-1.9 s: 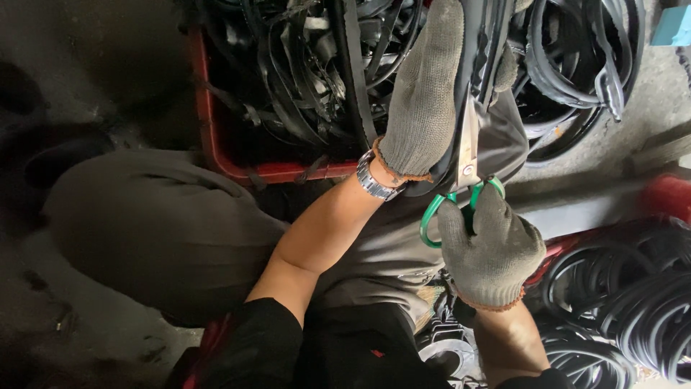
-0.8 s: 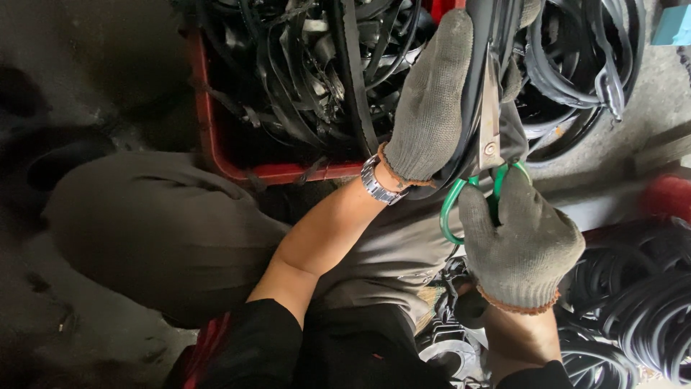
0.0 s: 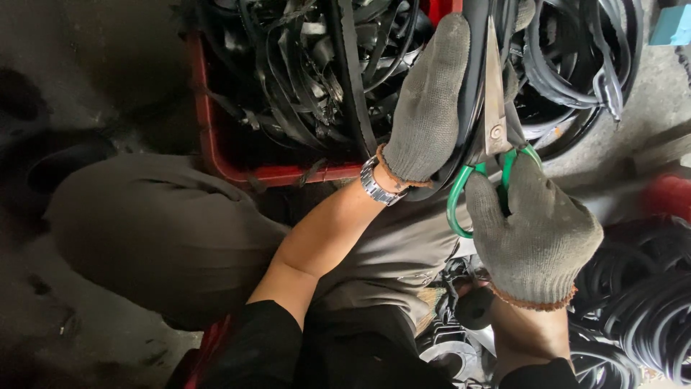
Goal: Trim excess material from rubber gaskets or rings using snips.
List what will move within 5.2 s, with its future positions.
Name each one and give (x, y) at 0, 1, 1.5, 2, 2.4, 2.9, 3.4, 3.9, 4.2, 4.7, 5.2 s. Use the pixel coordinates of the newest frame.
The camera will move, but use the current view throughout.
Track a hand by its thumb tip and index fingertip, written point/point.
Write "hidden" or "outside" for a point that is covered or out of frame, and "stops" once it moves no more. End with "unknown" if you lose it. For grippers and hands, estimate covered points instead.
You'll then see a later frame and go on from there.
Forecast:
green-handled scissors: (497, 134) (479, 185) (455, 166) (460, 164) (464, 167) (457, 203) (457, 194) (462, 190) (461, 189) (462, 185) (468, 178)
black rubber gasket ring: (483, 54) (534, 27) (483, 55) (480, 55) (476, 56) (481, 62) (495, 60) stops
left hand: (452, 46)/(491, 64) (513, 25)/outside (456, 31)/(483, 26) (468, 60)/(467, 22) (453, 53)/(461, 8) (454, 38)/(467, 9) (470, 55)/(472, 28) (466, 78)/(465, 63) (467, 76)/(470, 54) (467, 70)/(460, 54) (477, 89)/(464, 66)
right hand: (475, 167)/(500, 176) (452, 203)/(479, 216) (426, 190)/(463, 191) (433, 185)/(467, 183) (441, 188)/(467, 188) (439, 218)/(465, 219) (431, 212)/(462, 218) (433, 207)/(463, 218) (439, 206)/(464, 211) (436, 206)/(471, 198) (441, 201)/(475, 197)

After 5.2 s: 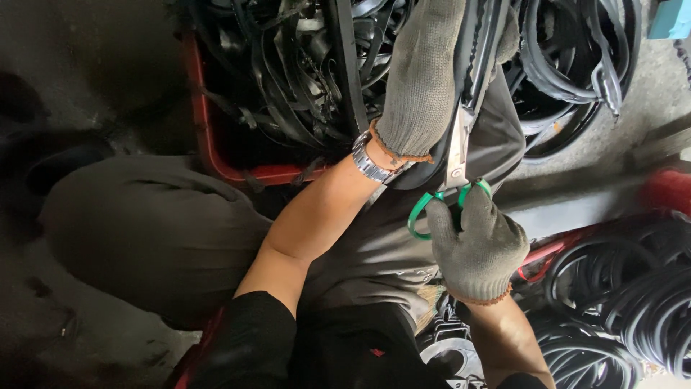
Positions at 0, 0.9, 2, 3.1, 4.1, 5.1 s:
green-handled scissors: (457, 174) (453, 189) (471, 167) (481, 157) (495, 183) (457, 171)
black rubber gasket ring: (477, 56) (479, 55) (489, 52) (488, 46) (571, 42) (507, 51)
left hand: (465, 83)/(451, 61) (436, 45)/outside (469, 81)/(468, 76) (476, 71)/(478, 53) (587, 6)/(585, 44) (497, 15)/(524, 35)
right hand: (430, 198)/(464, 193) (423, 211)/(460, 218) (444, 193)/(480, 200) (453, 191)/(491, 192) (457, 202)/(490, 218) (430, 189)/(455, 192)

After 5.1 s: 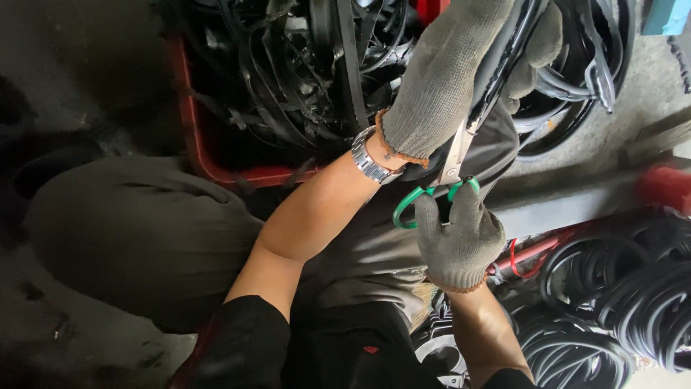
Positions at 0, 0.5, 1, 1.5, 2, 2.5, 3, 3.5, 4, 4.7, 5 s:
green-handled scissors: (451, 173) (458, 169) (464, 165) (466, 161) (469, 159) (453, 176) (457, 167) (467, 157) (480, 179) (449, 187) (434, 188)
black rubber gasket ring: (502, 54) (502, 54) (502, 55) (499, 56) (494, 56) (470, 55) (473, 54) (465, 53) (488, 48) (494, 41) (463, 55)
left hand: (493, 17)/(519, 38) (466, 105)/(463, 91) (470, 102)/(469, 84) (466, 108)/(466, 91) (473, 10)/(526, 29) (444, 41)/(449, 8) (464, 59)/(457, 9) (448, 45)/(443, 11) (457, 1)/(478, 9) outside/(515, 24) (458, 17)/outside
right hand: (425, 192)/(450, 194) (435, 189)/(454, 195) (438, 188)/(460, 195) (442, 185)/(463, 189) (442, 182)/(464, 194) (421, 199)/(463, 212) (427, 194)/(469, 200) (442, 186)/(473, 191) (457, 200)/(480, 214) (434, 208)/(448, 208) (421, 209)/(440, 214)

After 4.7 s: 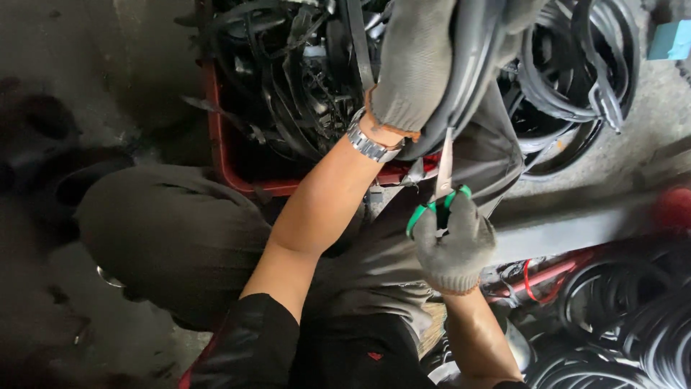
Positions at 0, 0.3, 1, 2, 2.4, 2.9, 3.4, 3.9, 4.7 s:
green-handled scissors: (444, 186) (431, 188) (435, 172) (485, 182) (467, 163) (412, 127) (451, 93) outside (391, 175)
black rubber gasket ring: (473, 49) (450, 64) (459, 72) (456, 63) (446, 23) outside outside (365, 21) (341, 24)
left hand: (460, 5)/(491, 33) (443, 30)/(447, 6) (435, 50)/(437, 22) (435, 36)/(440, 6) outside/(469, 16) outside outside outside/(378, 4) outside
right hand: (430, 206)/(444, 205) (420, 208)/(438, 213) (409, 191)/(438, 195) (467, 191)/(477, 172) (455, 200)/(448, 179) (415, 160)/(412, 147) (448, 125)/(474, 71) outside (402, 208)/(404, 181)

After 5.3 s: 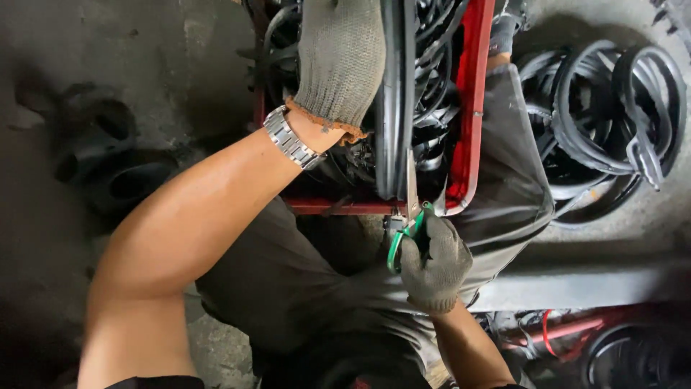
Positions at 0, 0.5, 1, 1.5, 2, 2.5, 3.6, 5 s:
green-handled scissors: (413, 211) (412, 209) (414, 202) (417, 195) (422, 191) (446, 184) (426, 249) (408, 206)
black rubber gasket ring: (397, 76) (401, 73) (405, 75) (410, 80) (418, 82) (444, 100) (412, 139) (401, 97)
left hand: outside/(366, 9) (379, 29)/(371, 20) (392, 29)/(383, 5) (392, 50)/(388, 13) (400, 46)/(473, 25) (428, 85)/(413, 36) (386, 114)/(376, 73) (385, 66)/(395, 33)
right hand: (408, 234)/(421, 216) (405, 232)/(420, 210) (406, 228)/(423, 206) (410, 225)/(424, 206) (413, 225)/(429, 204) (435, 212)/(449, 196) (424, 277)/(429, 252) (399, 225)/(414, 211)

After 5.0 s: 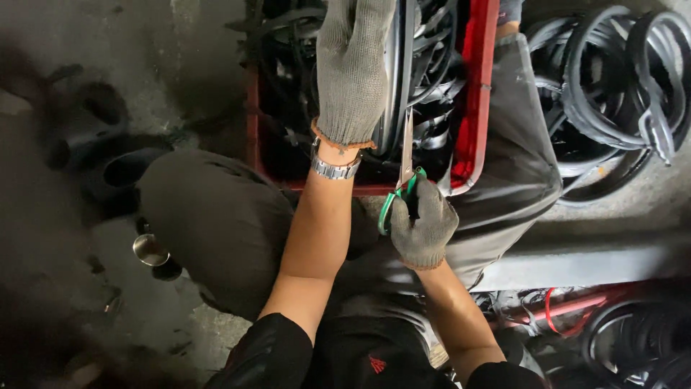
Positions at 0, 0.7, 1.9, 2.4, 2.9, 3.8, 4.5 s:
green-handled scissors: (406, 173) (406, 163) (429, 155) (446, 132) (465, 99) (422, 194) (422, 185)
black rubber gasket ring: (397, 54) (403, 53) (423, 53) (440, 51) (454, 46) (423, 73) (420, 76)
left hand: (381, 20)/outside (393, 32)/outside (398, 48)/(408, 4) (418, 52)/(410, 8) (430, 51)/outside (419, 23)/(420, 2) (399, 35)/outside
right hand: (397, 192)/(413, 178) (397, 184)/(417, 166) (419, 186)/(437, 165) (433, 164)/(446, 151) (454, 130)/(465, 118) (421, 222)/(425, 208) (417, 209)/(429, 192)

